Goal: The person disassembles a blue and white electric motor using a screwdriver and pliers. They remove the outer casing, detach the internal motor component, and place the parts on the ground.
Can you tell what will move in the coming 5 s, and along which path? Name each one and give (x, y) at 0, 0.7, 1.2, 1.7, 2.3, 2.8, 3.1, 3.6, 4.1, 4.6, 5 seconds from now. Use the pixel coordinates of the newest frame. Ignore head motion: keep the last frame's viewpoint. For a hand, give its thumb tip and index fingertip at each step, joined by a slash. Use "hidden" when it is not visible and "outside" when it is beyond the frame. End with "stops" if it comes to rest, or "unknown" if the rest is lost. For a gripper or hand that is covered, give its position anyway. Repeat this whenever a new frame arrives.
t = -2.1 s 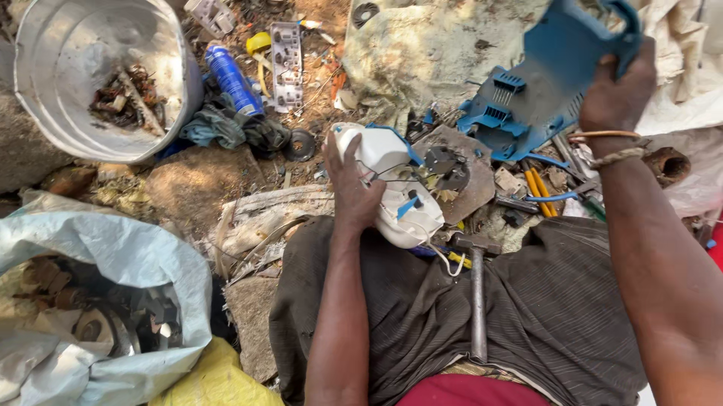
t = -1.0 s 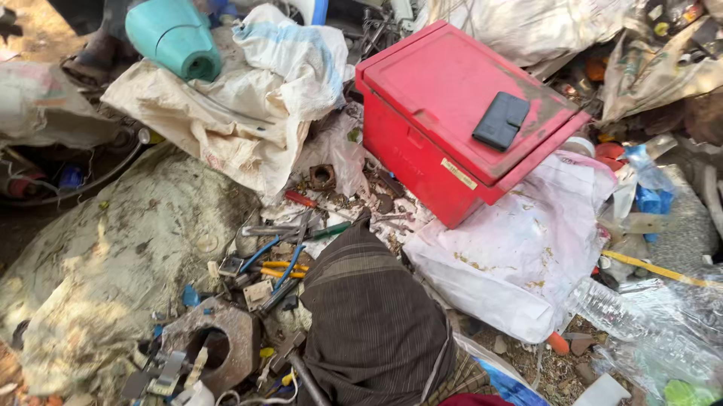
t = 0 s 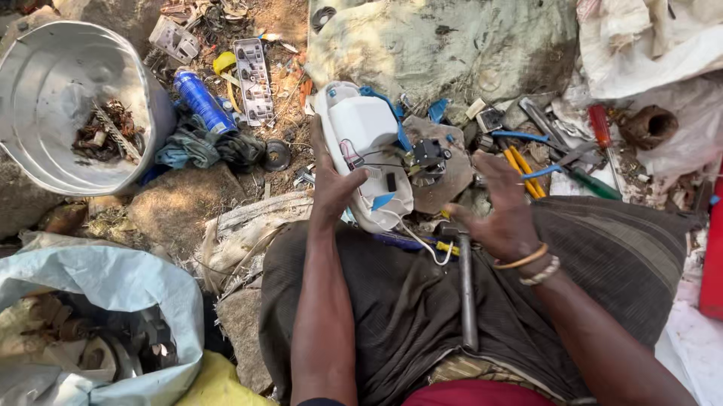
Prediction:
white plastic housing with blue trim: (367, 156) (389, 145) (373, 157) (375, 159) (368, 146) (400, 168) (411, 169) (413, 173) (404, 181) (392, 183) (369, 195)
small electric motor with fan: (427, 158) (446, 152) (432, 144) (432, 144) (423, 156) (357, 119) (370, 118) (371, 120) (380, 123) (378, 120) (391, 136)
blue-handled cutting pliers: (554, 156) (554, 156) (553, 156) (594, 129) (560, 228) (477, 248) (479, 191) (463, 148) (454, 152) (447, 152) (461, 171)
left hand: (363, 179)/(316, 121) (370, 160)/(351, 118) (392, 170)/(392, 148) (402, 164)/(404, 140) (424, 172)/(431, 149) (378, 133)/(350, 101) (382, 135)/(364, 99) (381, 135)/(364, 99) (386, 140)/(373, 102) (381, 125)/(372, 98) (419, 141)/(383, 124)
right hand: (452, 208)/(476, 160) (440, 182)/(459, 142) (523, 170)/(548, 170) (585, 198)/(592, 187) (573, 323)/(536, 281) (486, 287)/(472, 263) (506, 215)/(504, 165) (506, 178)/(475, 128) (495, 177)/(468, 136) (496, 178)/(461, 132) (495, 200)/(467, 152)

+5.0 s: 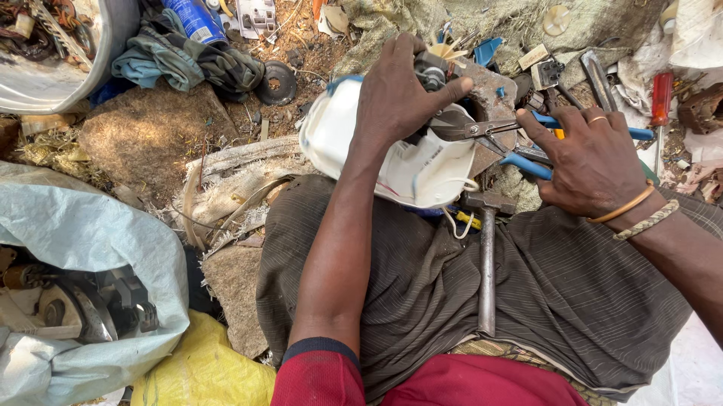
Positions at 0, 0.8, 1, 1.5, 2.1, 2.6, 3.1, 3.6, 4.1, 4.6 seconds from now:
white plastic housing with blue trim: (390, 149) (399, 134) (397, 131) (404, 117) (404, 117) (404, 117) (404, 117) (404, 117) (404, 117) (420, 91)
small electric motor with fan: (429, 77) (426, 67) (420, 71) (418, 63) (418, 67) (413, 66) (411, 67) (464, 100) (451, 115) (442, 138)
blue-handled cutting pliers: (514, 135) (517, 184) (502, 138) (478, 111) (484, 96) (484, 99) (482, 103) (583, 170) (560, 169) (542, 131)
left hand: (470, 90)/(420, 58) (456, 57)/(399, 32) (446, 42)/(386, 20) (428, 23)/(368, 21) (426, 21)/(364, 14) (424, 18)/(362, 5) (419, 26)/(372, 18) (476, 114)/(468, 102) (468, 152)/(430, 104) (433, 164)/(434, 107)
right hand: (539, 173)/(520, 111) (519, 219)/(528, 173) (523, 180)/(532, 121) (517, 152)/(510, 93) (511, 134)/(529, 94) (517, 129)/(521, 82) (527, 134)/(513, 87) (586, 211)/(619, 147) (556, 215)/(598, 159) (517, 176)/(560, 140)

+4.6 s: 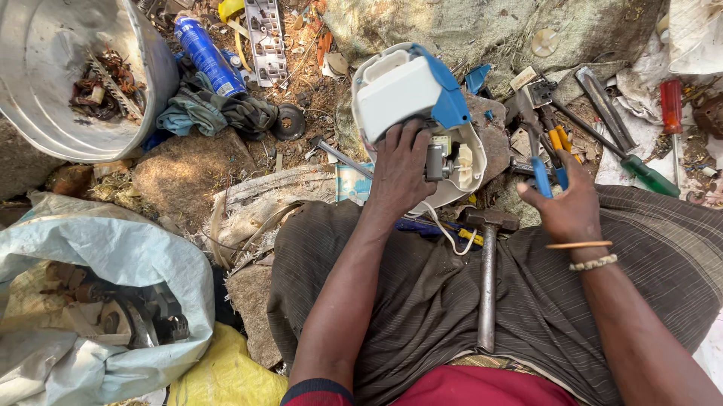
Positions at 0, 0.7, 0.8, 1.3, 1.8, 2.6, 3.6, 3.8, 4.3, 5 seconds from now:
white plastic housing with blue trim: (416, 118) (410, 112) (413, 117) (413, 122) (422, 127) (434, 127) (437, 135) (436, 137) (434, 155) (434, 155)
small electric motor with fan: (438, 160) (428, 147) (428, 151) (425, 155) (434, 160) (446, 161) (455, 170) (452, 170) (426, 168) (331, 135)
blue-handled cutting pliers: (540, 147) (555, 158) (568, 172) (589, 187) (518, 227) (493, 206) (516, 201) (500, 199) (536, 221) (564, 225)
left hand: (431, 184)/(426, 132) (463, 178)/(414, 123) (462, 187)/(418, 127) (462, 178)/(402, 137) (466, 191)/(404, 145) (480, 195)/(418, 142) (488, 204)/(430, 155) (483, 202)/(426, 155) (415, 196)/(407, 151) (379, 151)/(341, 128)
right hand: (517, 192)/(561, 155) (505, 180)/(544, 159) (510, 180)/(551, 157) (525, 189)/(552, 152) (524, 233)/(528, 183) (516, 224)/(526, 186) (524, 206)/(543, 207) (517, 211)/(536, 213) (556, 234)/(542, 224) (565, 223)/(535, 220)

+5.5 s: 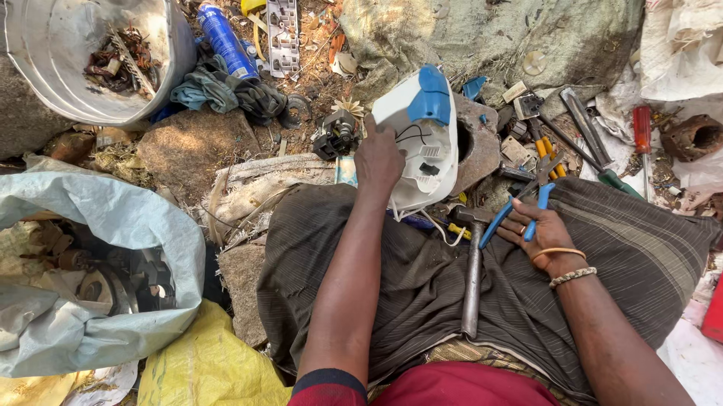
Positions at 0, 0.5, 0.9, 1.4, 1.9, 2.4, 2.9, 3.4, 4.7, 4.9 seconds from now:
white plastic housing with blue trim: (418, 138) (443, 153) (467, 134) (463, 135) (446, 152) stops
blue-handled cutting pliers: (525, 197) (531, 190) (531, 190) (525, 194) (647, 168) (526, 208) (498, 181) (514, 183) (517, 179) (504, 180)
white cord and wires with blue plastic piece: (429, 220) (429, 220) (429, 213) (434, 205) (433, 202) (440, 206) (432, 204) (432, 205) (429, 202) (431, 207)
left hand: (400, 153)/(390, 140) (418, 146)/(408, 151) (431, 141)/(432, 143) (423, 139)/(419, 137) (432, 135)/(426, 134) (448, 155)/(445, 152) (459, 154)/(452, 152) (455, 154)/(455, 155) (392, 175)/(413, 172) (412, 177)/(435, 177)
right hand: (520, 200)/(520, 200) (465, 193)/(508, 165) (508, 177)/(519, 143) (506, 204)/(544, 180) (602, 202)/(628, 181) (522, 246)/(525, 212) (525, 215)/(515, 172) (544, 214)/(544, 175) (542, 203)/(531, 160) (532, 205)/(511, 161)

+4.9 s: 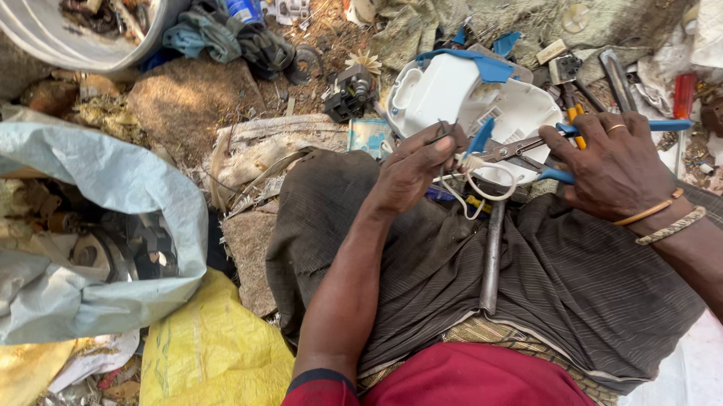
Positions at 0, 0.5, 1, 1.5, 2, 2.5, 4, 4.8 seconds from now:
blue-handled cutting pliers: (542, 149) (543, 158) (543, 152) (573, 122) stops
white cord and wires with blue plastic piece: (474, 175) (490, 175) (418, 158) (462, 219) (543, 158) (487, 258) outside hidden
yellow woven sack: (212, 352) (212, 352) (212, 352) (212, 352) (212, 352) (212, 352) outside outside
left hand: (443, 141)/(466, 143) (460, 139)/(486, 133) (363, 113)/(369, 134) (363, 174)/(378, 208) (490, 167)/(508, 168) (395, 247)/(449, 282) (235, 401)/(246, 404) outside
right hand: (564, 178)/(547, 128) (545, 188)/(531, 142) (563, 175)/(566, 139) (454, 235)/(475, 161) (599, 195)/(571, 191) (488, 245)/(491, 195) (287, 396)/(257, 376) (456, 206)/(462, 172)

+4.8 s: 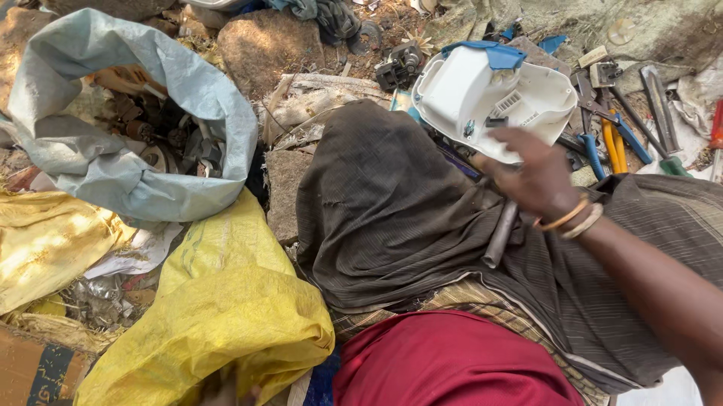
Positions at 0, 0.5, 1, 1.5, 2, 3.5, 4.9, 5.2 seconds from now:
white plastic housing with blue trim: (494, 99) (493, 105) (474, 147) (558, 104) outside hidden hidden hidden
small electric motor with fan: (399, 65) (399, 65) (399, 65) (399, 65) (399, 65) hidden (411, 71) (377, 46)
yellow woven sack: (220, 316) (233, 272) stops
left hand: (269, 346)/(265, 338) (429, 108)/(422, 109) (407, 82)/(445, 81) (431, 78)/(473, 95) (460, 147)/(457, 147) unknown
right hand: (478, 165)/(489, 137) (539, 135)/(554, 109) (541, 179)/(545, 158) (608, 153)/(603, 149) outside unknown

